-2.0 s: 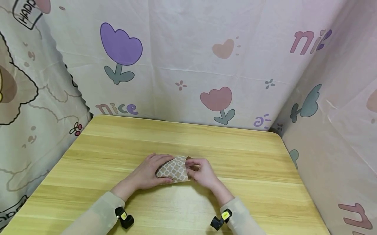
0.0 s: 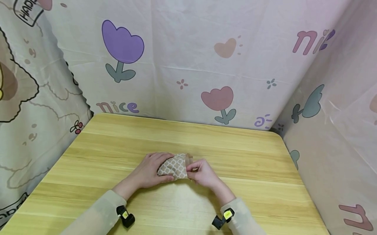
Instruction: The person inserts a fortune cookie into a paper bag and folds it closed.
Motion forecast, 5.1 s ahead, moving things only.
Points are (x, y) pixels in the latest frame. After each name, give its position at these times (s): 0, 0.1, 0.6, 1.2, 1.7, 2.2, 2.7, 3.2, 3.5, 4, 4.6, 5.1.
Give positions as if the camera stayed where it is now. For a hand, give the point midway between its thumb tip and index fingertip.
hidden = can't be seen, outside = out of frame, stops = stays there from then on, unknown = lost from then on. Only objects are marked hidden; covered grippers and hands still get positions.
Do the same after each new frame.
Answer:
patterned brown paper bag: (174, 166) (174, 166) (174, 167) (175, 167) (175, 167) (175, 167) (176, 173) (183, 180) (187, 179) (190, 173) (192, 177) (190, 178)
right hand: (181, 175) (180, 175) (185, 171) (191, 164) (186, 165) (186, 164) (189, 162) (190, 160) (193, 151) (203, 152) (194, 166) (195, 169)

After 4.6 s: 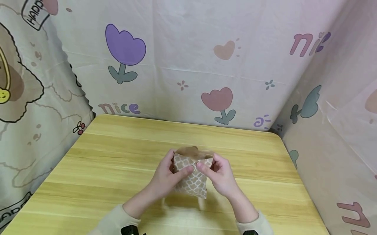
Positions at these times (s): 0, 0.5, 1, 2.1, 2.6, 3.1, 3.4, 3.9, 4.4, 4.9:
patterned brown paper bag: (192, 175) (190, 175) (192, 181) (191, 186) (190, 179) (187, 176) (187, 181) (189, 186) (188, 182) (189, 182)
left hand: (187, 163) (187, 165) (188, 170) (186, 173) (181, 172) (182, 169) (176, 177) (180, 178) (183, 176) (182, 174)
right hand: (194, 164) (195, 167) (191, 168) (194, 169) (197, 175) (193, 172) (198, 174) (189, 173) stops

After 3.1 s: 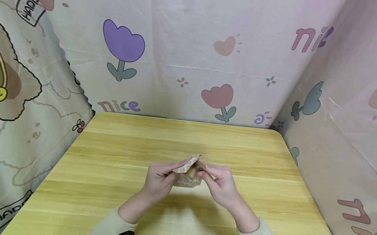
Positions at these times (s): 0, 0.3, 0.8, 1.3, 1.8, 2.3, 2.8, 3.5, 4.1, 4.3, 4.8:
patterned brown paper bag: (188, 175) (188, 180) (190, 185) (188, 180) (189, 181) (191, 185) (190, 181) (185, 182) (186, 183) (191, 182) (190, 182)
left hand: (182, 167) (177, 175) (180, 177) (183, 175) (182, 172) (184, 174) (187, 174) (182, 173) stops

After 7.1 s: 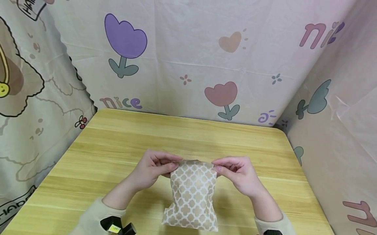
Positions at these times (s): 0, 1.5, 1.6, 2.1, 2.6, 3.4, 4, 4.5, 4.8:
patterned brown paper bag: (193, 195) (194, 193) (194, 193) (194, 189) (194, 189) (195, 189) (192, 186) stops
left hand: (174, 165) (181, 167) (183, 167) (183, 168) (186, 169) (187, 167) (183, 166) (181, 166) (179, 166)
right hand: (212, 169) (207, 170) (206, 170) (209, 171) (195, 168) (192, 170) (204, 170) (209, 170) (211, 170)

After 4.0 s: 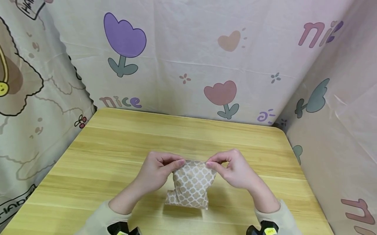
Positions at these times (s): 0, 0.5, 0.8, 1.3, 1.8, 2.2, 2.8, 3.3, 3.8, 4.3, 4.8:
patterned brown paper bag: (191, 185) (191, 185) (191, 183) (195, 186) (197, 193) (198, 195) (194, 188) stops
right hand: (203, 169) (207, 169) (210, 168) (199, 166) (189, 169) (193, 172) (202, 171) (205, 171) (207, 170) (209, 168) (208, 167)

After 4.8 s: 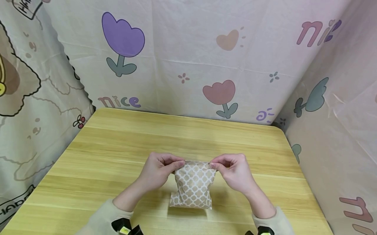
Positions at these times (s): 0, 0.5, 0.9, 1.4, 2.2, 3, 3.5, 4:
patterned brown paper bag: (193, 185) (193, 183) (193, 178) (193, 173) (192, 169) (191, 166) (191, 167) hidden
left hand: (180, 165) (180, 161) (181, 157) (181, 153) (181, 150) (178, 148) (177, 149) unknown
right hand: (207, 166) (207, 163) (205, 159) (203, 155) (202, 152) stops

